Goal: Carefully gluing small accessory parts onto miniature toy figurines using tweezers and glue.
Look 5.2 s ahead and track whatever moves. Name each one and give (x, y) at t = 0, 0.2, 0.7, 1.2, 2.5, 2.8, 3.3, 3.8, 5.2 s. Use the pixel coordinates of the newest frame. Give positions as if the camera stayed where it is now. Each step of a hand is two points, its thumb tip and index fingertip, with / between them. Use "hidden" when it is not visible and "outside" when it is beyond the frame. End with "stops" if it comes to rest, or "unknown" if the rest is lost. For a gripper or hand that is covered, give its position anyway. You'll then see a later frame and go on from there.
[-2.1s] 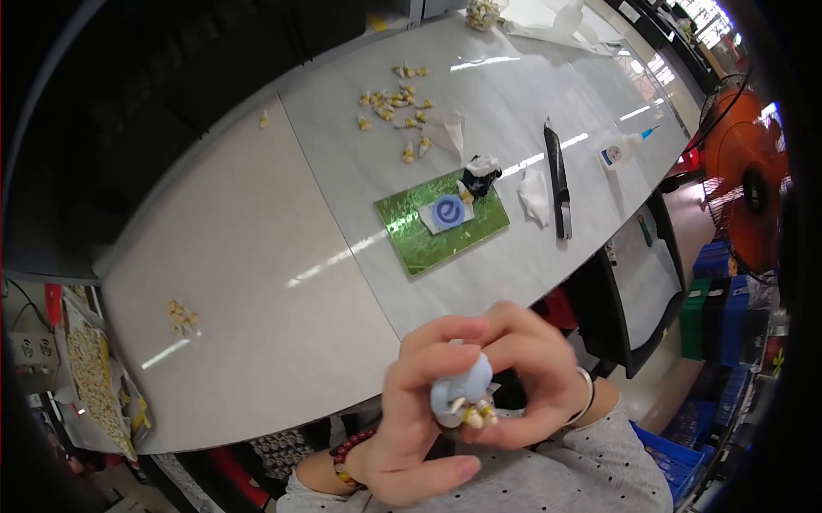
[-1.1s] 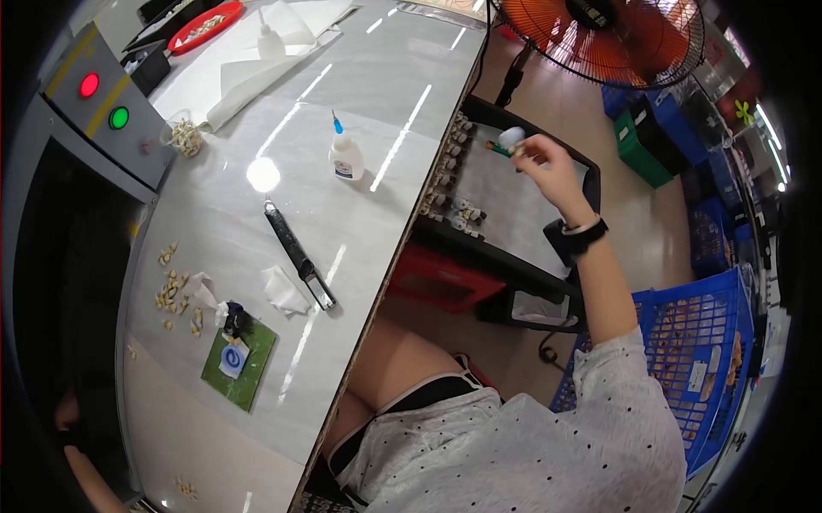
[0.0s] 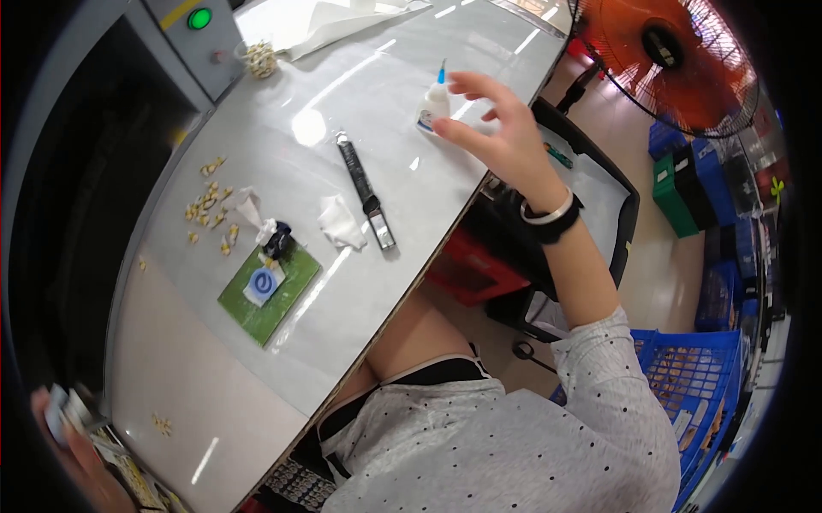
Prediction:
blue-haired miniature figurine: (66, 413) (120, 447) (286, 487) (264, 478) (237, 462) stops
white glue bottle with blue nozzle: (434, 108) (444, 122) (433, 100) stops
green lighter with orange top: (559, 155) (559, 155) (552, 150) (546, 145) (501, 54) (506, 40) (490, 65) (481, 70) (485, 71)
left hand: (71, 430)/(45, 398) outside (271, 486)/(277, 467) (245, 490)/(241, 435) (215, 466)/(232, 443) stops
right hand: (458, 116)/(467, 83) (431, 130)/(413, 121) (429, 118)/(432, 101) (553, 146)/(550, 140) (506, 63)/(497, 58) (499, 44)/(494, 44) (496, 34)/(498, 79) (486, 44)/(496, 85) (485, 42)/(501, 89)

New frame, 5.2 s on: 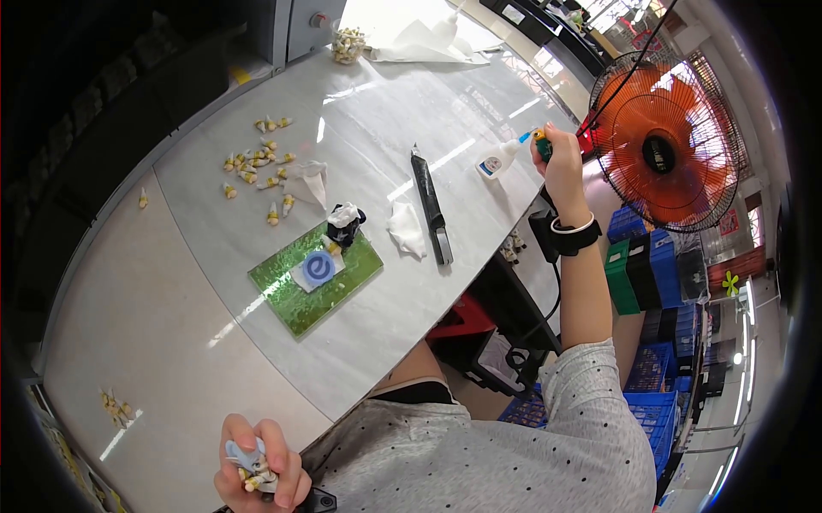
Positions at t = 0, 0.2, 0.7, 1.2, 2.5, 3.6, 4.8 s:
white glue bottle with blue nozzle: (497, 160) (497, 160) (497, 160) (497, 160) (497, 160) (497, 160) (440, 332)
green lighter with orange top: (543, 146) (543, 147) (543, 145) (544, 145) (544, 145) (508, 151) (508, 151)
right hand: (548, 123)/(544, 162) (548, 124)/(543, 162) (547, 124)/(543, 161) (548, 122)/(543, 159) (550, 122)/(541, 160) (536, 141)/(515, 128) (438, 325)/(433, 339)

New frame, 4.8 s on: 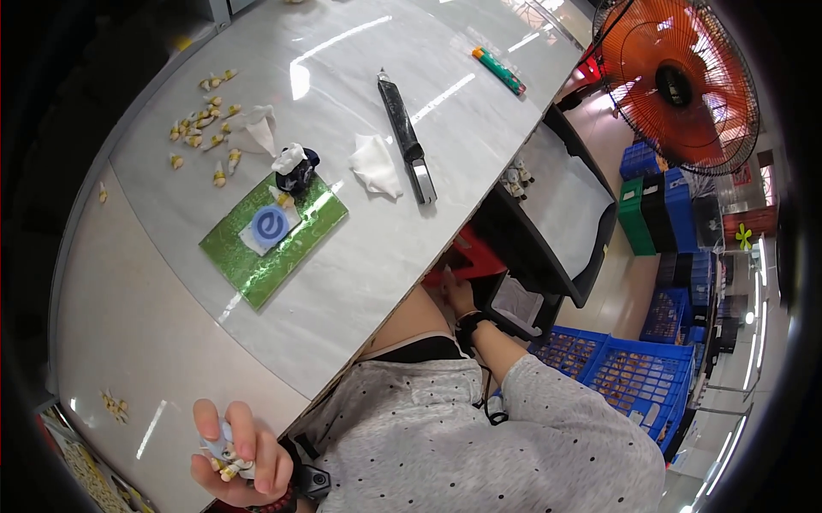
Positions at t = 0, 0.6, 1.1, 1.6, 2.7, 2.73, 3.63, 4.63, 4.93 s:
blue-haired miniature figurine: (229, 454) (226, 454) (226, 454) (227, 456) (287, 420) (282, 422) (271, 424) (246, 442) (242, 449)
white glue bottle with blue nozzle: (448, 277) (450, 274) (452, 274) (453, 274) (490, 309) (473, 327) (415, 411) (506, 77) (484, 80)
left hand: (195, 470)/(209, 434) (195, 471)/(210, 436) (195, 472)/(211, 438) (191, 456)/(213, 435) (282, 458)/(287, 333) (275, 464)/(284, 336) (334, 471)/(243, 385) (260, 500)/(234, 404) (269, 500)/(215, 415)
right hand: (445, 270)/(442, 284) (447, 268)/(443, 278) (449, 269)/(445, 280) (451, 270)/(446, 279) (532, 350)/(479, 245) (516, 364)/(457, 256) (460, 462)/(375, 388) (496, 80)/(508, 60) (428, 121)/(447, 82)

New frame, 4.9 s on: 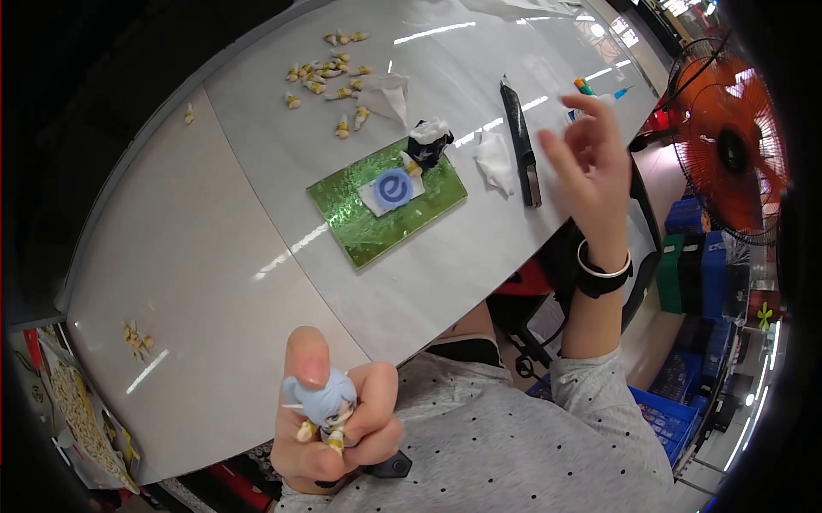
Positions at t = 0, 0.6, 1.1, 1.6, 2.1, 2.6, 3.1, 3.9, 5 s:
blue-haired miniature figurine: (324, 409) (356, 426) (379, 421) (415, 417) (419, 415) (428, 416) (438, 417) (441, 407) (441, 409)
black utility knife: (520, 142) (512, 165) (650, 221) (551, 382) (550, 382) (557, 376) (565, 364) (552, 383) (561, 381)
left hand: (339, 470)/(299, 367) (367, 497)/(349, 390) (437, 461)/(377, 378) (459, 455)/(420, 372) (464, 458)/(443, 369) (470, 459)/(454, 370) (475, 461)/(474, 382) (475, 449)/(466, 366) (477, 453)/(472, 373)
right hand: (545, 135)/(564, 105) (500, 165)/(501, 149) (697, 292)/(676, 223) (533, 415)/(529, 385) (511, 416)/(512, 396) (509, 415)/(514, 394) (510, 426)/(506, 405) (488, 429)/(481, 405) (485, 426)/(490, 412)

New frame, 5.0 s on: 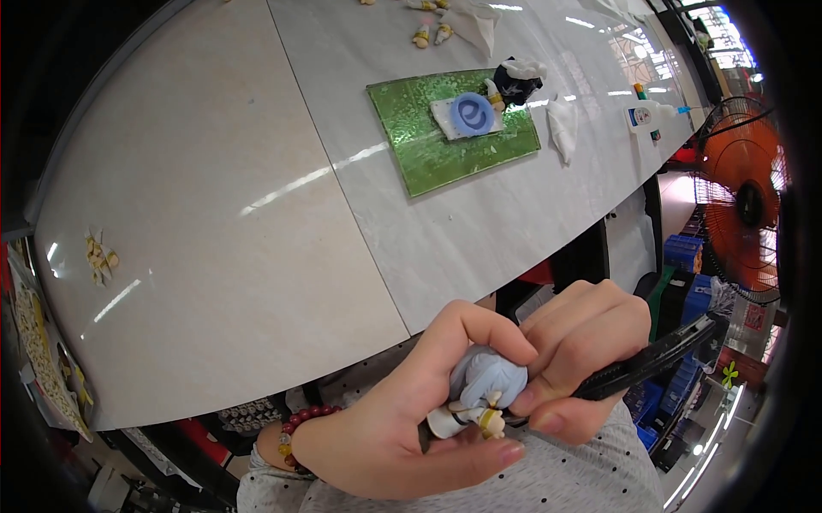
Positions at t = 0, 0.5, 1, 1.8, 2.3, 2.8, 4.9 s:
blue-haired miniature figurine: (482, 392) (476, 395) (480, 395) (479, 398) (454, 378) (445, 396) (678, 219)
black utility knife: (623, 372) (616, 374) (620, 375) (608, 376) (681, 265) (589, 121) (589, 121)
left hand: (517, 448)/(525, 352) (512, 450)/(521, 354) (531, 475)/(550, 357) (511, 453)/(522, 351) (460, 442)/(466, 316) (459, 462)/(459, 332) unknown
right hand: (535, 417)/(536, 400) (526, 424)/(529, 405) (526, 427)/(531, 406) (528, 415)/(537, 395) (665, 189)/(657, 174) (643, 144)/(635, 103) (673, 229)/(676, 225)

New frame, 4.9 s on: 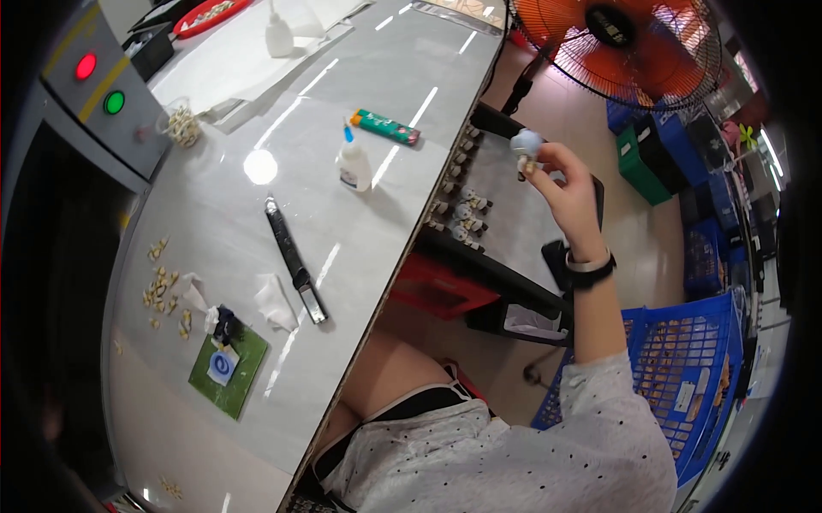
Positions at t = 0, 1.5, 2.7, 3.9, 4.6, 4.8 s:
white glue bottle with blue nozzle: (353, 164) (353, 164) (290, 475) (298, 500) (328, 469) (366, 357)
left hand: (56, 394)/(59, 398) (86, 334)/(88, 316) (259, 510)/(240, 466) (287, 508)/(226, 468) outside/(229, 469) outside/(231, 469)
right hand: (528, 170)/(530, 158) (489, 250)/(486, 246) (306, 492)/(301, 471) outside/(292, 480) (396, 500)/(323, 443) (409, 368)/(366, 273)

